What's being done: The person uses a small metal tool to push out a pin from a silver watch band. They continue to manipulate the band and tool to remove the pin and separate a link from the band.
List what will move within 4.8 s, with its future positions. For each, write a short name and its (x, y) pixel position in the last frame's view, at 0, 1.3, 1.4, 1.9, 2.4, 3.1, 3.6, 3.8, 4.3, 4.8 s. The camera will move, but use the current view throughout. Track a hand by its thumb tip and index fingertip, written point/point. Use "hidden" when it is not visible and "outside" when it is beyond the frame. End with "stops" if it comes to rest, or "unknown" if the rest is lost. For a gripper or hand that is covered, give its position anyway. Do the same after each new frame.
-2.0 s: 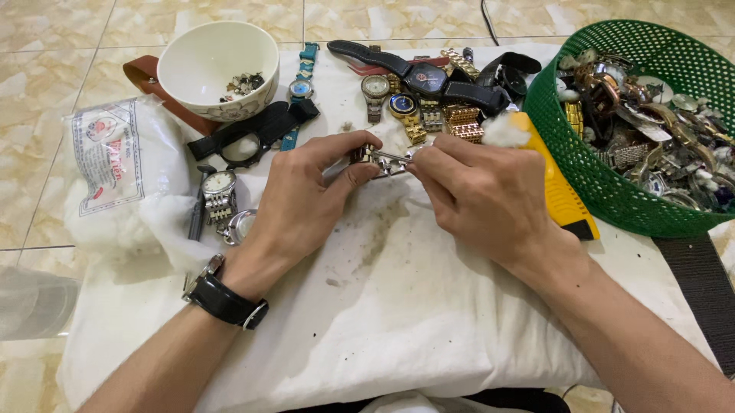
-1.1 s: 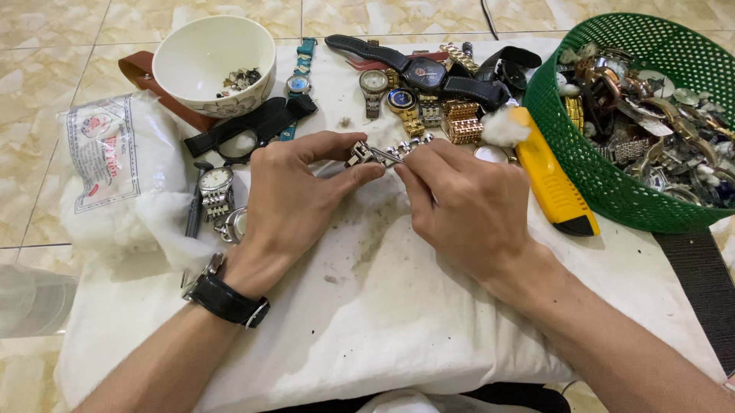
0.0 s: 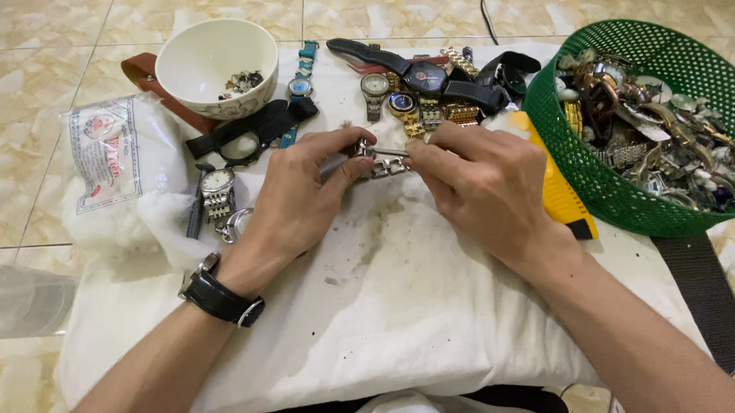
metal tweezers tool: (400, 153) (415, 151) (407, 156) (410, 156) (410, 157) (417, 143) (411, 149) (412, 150) (408, 151) (404, 151)
left hand: (370, 158)/(374, 144) (373, 160)/(380, 141) (374, 163)/(381, 142) (371, 160)/(375, 142) (379, 163)/(380, 138) (364, 141)/(363, 114) (382, 156)/(356, 136) (378, 157)/(358, 125) (374, 154)/(375, 132) (385, 165)/(367, 140)
right hand: (406, 148)/(408, 158) (419, 156)/(421, 154) (410, 158)/(414, 160) (419, 161)/(418, 162) (415, 158)/(419, 159) (420, 149)/(426, 157) (409, 153)/(415, 161) (408, 155)/(414, 161) (408, 155)/(414, 162) (405, 159)/(408, 166)

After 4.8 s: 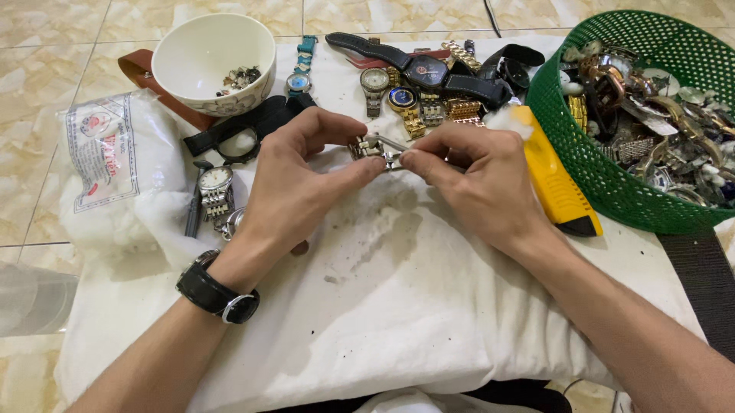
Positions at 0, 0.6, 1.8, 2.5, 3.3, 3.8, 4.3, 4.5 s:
metal tweezers tool: (403, 147) (397, 151) (408, 159) (407, 162) (408, 164) (410, 176) (414, 173) (414, 171)
left hand: (384, 162)/(366, 136) (377, 157)/(355, 139) (383, 167)/(377, 144) (381, 172)/(375, 148) (383, 172)/(375, 149) (379, 180)/(373, 158) (375, 175)/(374, 148) (377, 170)/(373, 146)
right hand: (404, 155)/(408, 162) (400, 157)/(403, 167) (417, 162)/(421, 173) (411, 165)/(422, 177) (415, 168)/(422, 176) (409, 180)/(421, 185) stops

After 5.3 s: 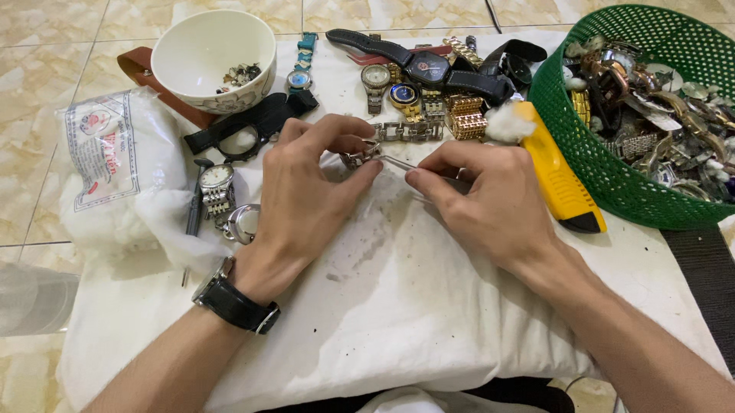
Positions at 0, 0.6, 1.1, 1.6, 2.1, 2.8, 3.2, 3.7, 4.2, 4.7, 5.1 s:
left hand: (376, 163)/(374, 136) (374, 164)/(365, 132) (372, 177)/(377, 147) (366, 168)/(381, 152) (368, 166)/(381, 147) (368, 158)/(363, 150) (367, 154)/(368, 151) (365, 155)/(366, 152) (367, 154)/(365, 151) (373, 149)/(374, 141) (377, 150)/(379, 141)
right hand: (411, 173)/(418, 183) (413, 173)/(420, 178) (409, 176)/(422, 184) (408, 173)/(428, 193) (407, 172)/(430, 195) (408, 173)/(420, 186) (411, 172)/(419, 182) (411, 167)/(415, 181) (410, 168)/(418, 181) (412, 162)/(412, 173) (409, 165)/(412, 175)

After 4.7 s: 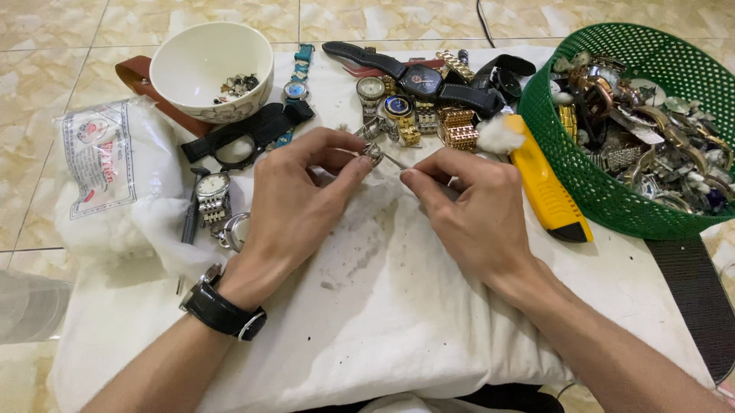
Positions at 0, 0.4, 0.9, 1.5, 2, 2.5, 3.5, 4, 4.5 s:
right hand: (406, 174)/(406, 184) (403, 177)/(406, 186) (403, 180)/(410, 192) (406, 184)/(419, 195) (408, 179)/(419, 192) (421, 171)/(429, 200) (415, 174)/(426, 191) (411, 173)/(429, 193) (406, 184)/(415, 189)

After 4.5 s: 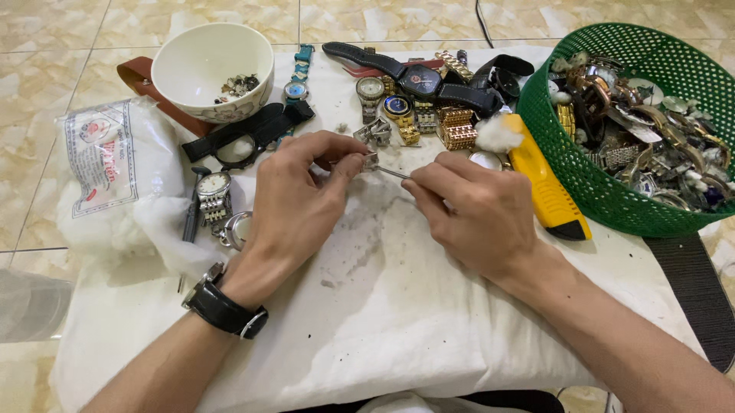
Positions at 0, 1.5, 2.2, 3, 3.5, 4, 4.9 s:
left hand: (357, 158)/(368, 156) (349, 166)/(354, 163) (357, 171)/(359, 169) (355, 173)/(357, 170) (358, 170)/(358, 169) (357, 166)/(358, 166) (354, 166)/(360, 159)
right hand: (405, 182)/(415, 187) (395, 176)/(413, 193) (402, 178)/(420, 196) (401, 182)/(418, 199) (397, 186)/(412, 199) (395, 190)/(402, 201) (390, 178)/(403, 191)

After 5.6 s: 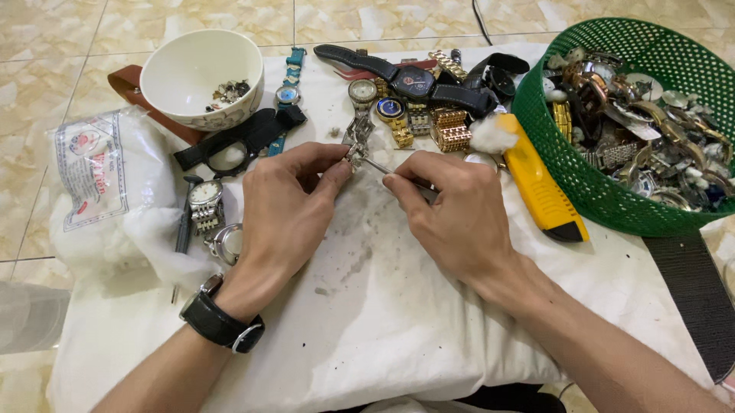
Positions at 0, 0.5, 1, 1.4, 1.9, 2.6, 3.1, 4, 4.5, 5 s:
left hand: (345, 165)/(351, 154) (353, 169)/(357, 161) (346, 166)/(352, 156) (351, 169)/(357, 159) (347, 165)/(353, 155) (352, 170)/(347, 166) (339, 161)/(346, 153) (352, 161)/(348, 159) (350, 152)/(340, 151) (365, 162)/(343, 153)

